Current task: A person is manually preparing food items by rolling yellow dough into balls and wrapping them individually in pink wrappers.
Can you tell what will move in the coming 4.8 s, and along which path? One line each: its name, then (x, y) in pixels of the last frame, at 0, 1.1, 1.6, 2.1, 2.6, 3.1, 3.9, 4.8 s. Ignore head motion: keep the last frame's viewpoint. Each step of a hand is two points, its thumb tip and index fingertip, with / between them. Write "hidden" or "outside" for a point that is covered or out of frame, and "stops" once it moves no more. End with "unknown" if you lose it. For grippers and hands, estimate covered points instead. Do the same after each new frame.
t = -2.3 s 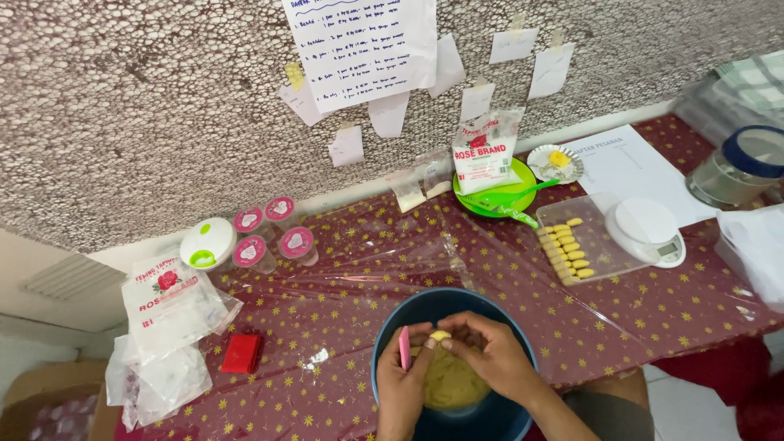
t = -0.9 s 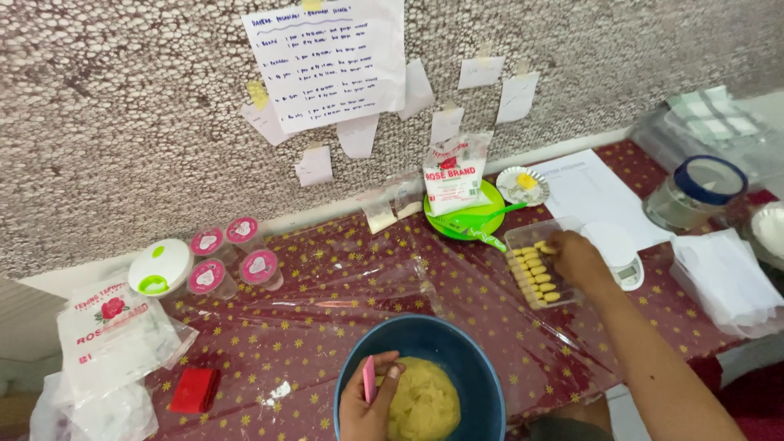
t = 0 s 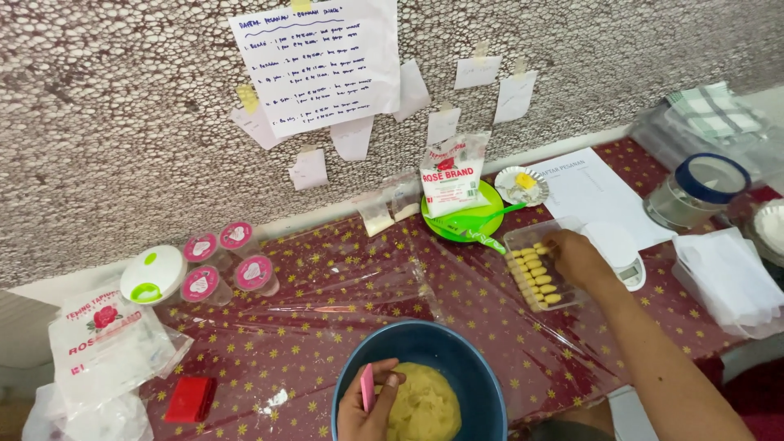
pink ridged dough paddle: (366, 387) (343, 405) (346, 407) (344, 409) (400, 391) (399, 390) (397, 387) (360, 381)
small piece of yellow dough: hidden hidden hidden hidden hidden (417, 379) (419, 365) (421, 353)
left hand: (393, 376)/(398, 363) (369, 386)/(371, 372) (372, 390)/(375, 378) (371, 392)/(373, 378) (401, 401)/(406, 390) (403, 407)/(409, 379) (407, 404)/(409, 392) (372, 372)/(380, 356)
right hand: (562, 256)/(545, 243) (432, 413)/(406, 398) (430, 405)/(417, 401) (419, 400)/(409, 399) (446, 410)/(420, 411) (414, 387)/(413, 374) (416, 370)/(412, 365) (421, 358)/(414, 342)

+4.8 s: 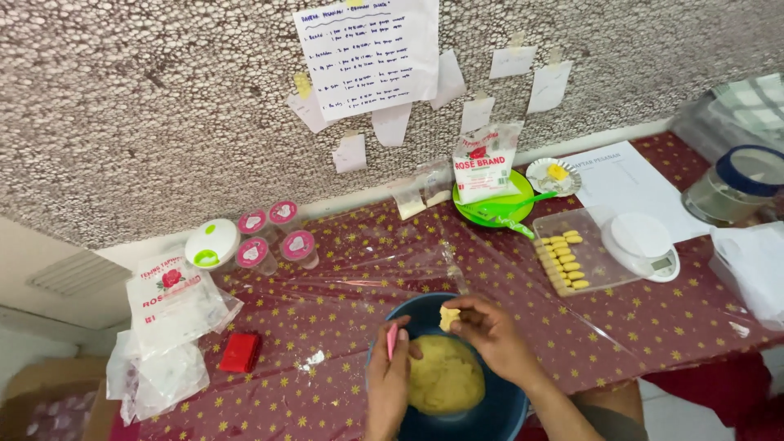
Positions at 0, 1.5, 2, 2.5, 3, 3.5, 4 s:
pink ridged dough paddle: (392, 339) (388, 342) (366, 344) (412, 323) (428, 339) (425, 333) hidden
small piece of yellow dough: (448, 318) hidden (396, 376) hidden hidden hidden hidden
left hand: (403, 331)/(410, 320) (397, 330)/(402, 320) (363, 334)/(371, 318) (410, 335)/(416, 303) (431, 363)/(432, 299) (408, 335)/(445, 288) unknown
right hand: (449, 323)/(442, 309) (433, 374)/(425, 376) (452, 383)/(452, 378) (414, 380)/(393, 325) (391, 357)/(398, 304) (386, 338)/(416, 297) (404, 375)/(393, 313)

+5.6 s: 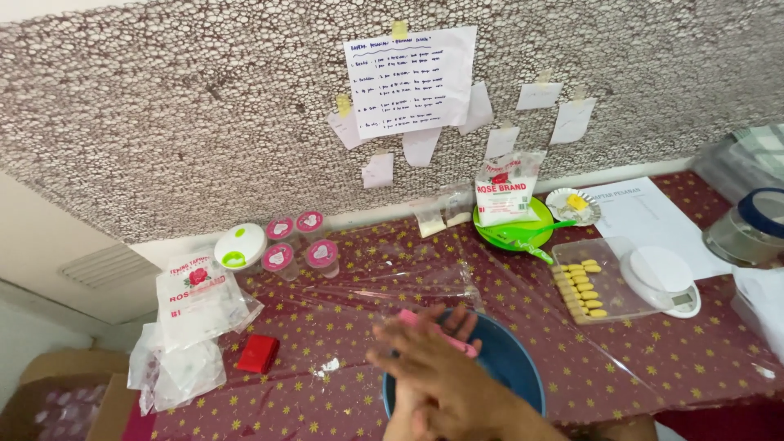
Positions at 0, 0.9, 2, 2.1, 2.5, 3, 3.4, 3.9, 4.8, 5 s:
pink ridged dough paddle: (439, 334) hidden (442, 361) (471, 369) (476, 381) (460, 359) (473, 376) (443, 358) (407, 331) (413, 335)
small piece of yellow dough: hidden hidden hidden hidden hidden hidden hidden hidden (424, 347) (437, 357)
right hand: (415, 420)/(370, 356) (434, 440)/(379, 362) (423, 414)/(391, 359) (421, 437)/(383, 378) (418, 429)/(373, 372) (424, 424)/(376, 354) (427, 419)/(375, 354) (416, 418)/(378, 357) (427, 373)/(425, 340) (437, 367)/(432, 343)

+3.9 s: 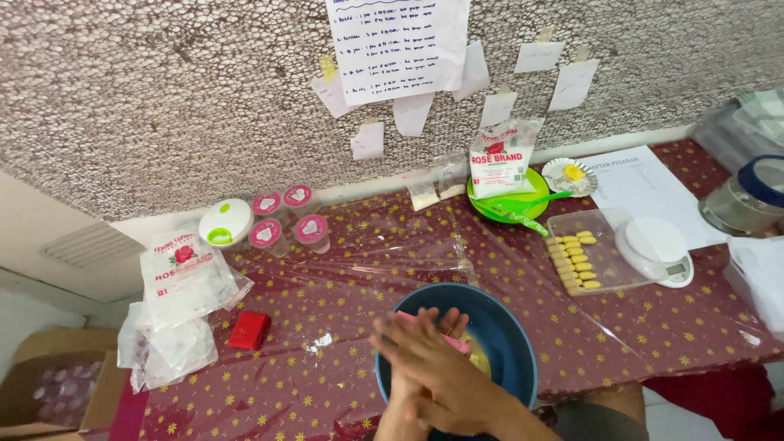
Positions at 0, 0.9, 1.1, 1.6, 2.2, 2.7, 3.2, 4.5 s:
pink ridged dough paddle: (437, 333) (401, 306) (407, 310) (431, 317) (448, 306) (456, 319) (460, 327) (437, 332)
small piece of yellow dough: hidden (418, 323) (431, 332) (447, 315) (445, 321) stops
left hand: (397, 342)/(435, 311) (401, 300)/(423, 289) (412, 305)/(434, 295) (426, 322)/(432, 321) (438, 317)/(449, 305) (438, 320)/(448, 316) (450, 327)/(448, 330) (450, 328)/(443, 312)
right hand: (410, 398)/(371, 335) (421, 349)/(419, 316) (431, 342)/(427, 319) (447, 322)/(444, 306) (448, 323)/(441, 308) (441, 334)/(435, 311) (442, 338)/(434, 323) (454, 321)/(444, 313)

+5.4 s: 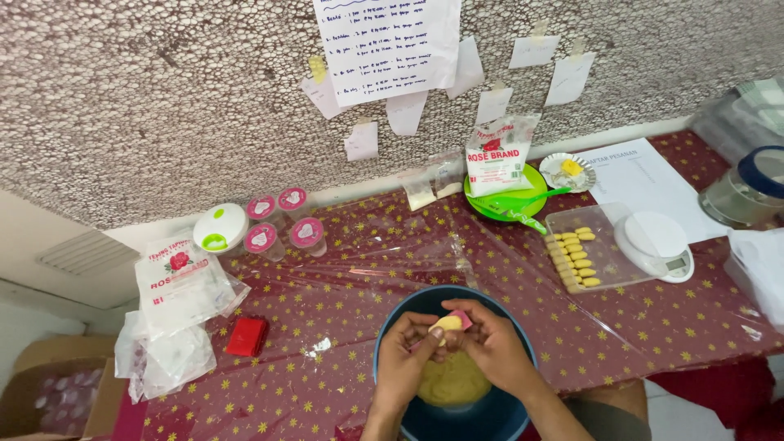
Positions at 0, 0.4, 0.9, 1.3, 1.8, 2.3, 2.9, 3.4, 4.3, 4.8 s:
left hand: (440, 330)/(439, 322) (449, 337)/(448, 323) (442, 333)/(444, 323) (447, 336)/(447, 330) (451, 336)/(451, 333) (438, 330)/(445, 312) (442, 335)/(443, 315) (441, 332)/(443, 324) (449, 339)/(445, 338) (448, 336)/(445, 339)
right hand: (446, 334)/(440, 307) (453, 328)/(447, 305) (451, 329)/(442, 307) (447, 331)/(445, 313) (454, 329)/(448, 325) (452, 331)/(447, 304) (451, 334)/(445, 305) (449, 335)/(440, 305) (449, 329)/(443, 335) (450, 325)/(447, 334)

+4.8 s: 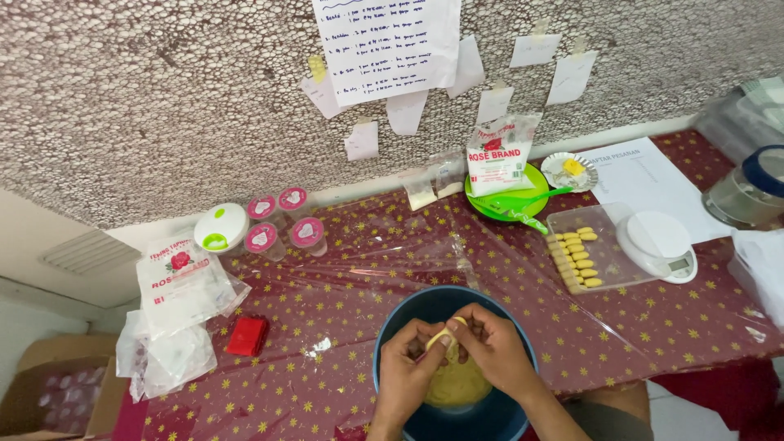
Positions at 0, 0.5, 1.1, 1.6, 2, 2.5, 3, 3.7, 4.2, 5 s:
left hand: (448, 336)/(446, 338) (445, 333)/(448, 317) (447, 335)/(448, 320) (447, 334)/(449, 320) (447, 338)/(450, 322) (446, 335)/(449, 320) (428, 324)/(433, 309) (439, 331)/(439, 309) (440, 333)/(434, 304) (434, 328)/(437, 306)
right hand: (451, 325)/(448, 334) (454, 319)/(445, 325) (461, 315)/(451, 326) (456, 320)/(452, 327) (461, 316)/(459, 330) (456, 318)/(454, 317) (449, 336)/(442, 339) (466, 313)/(456, 313) (452, 321)/(448, 299) (443, 335)/(446, 295)

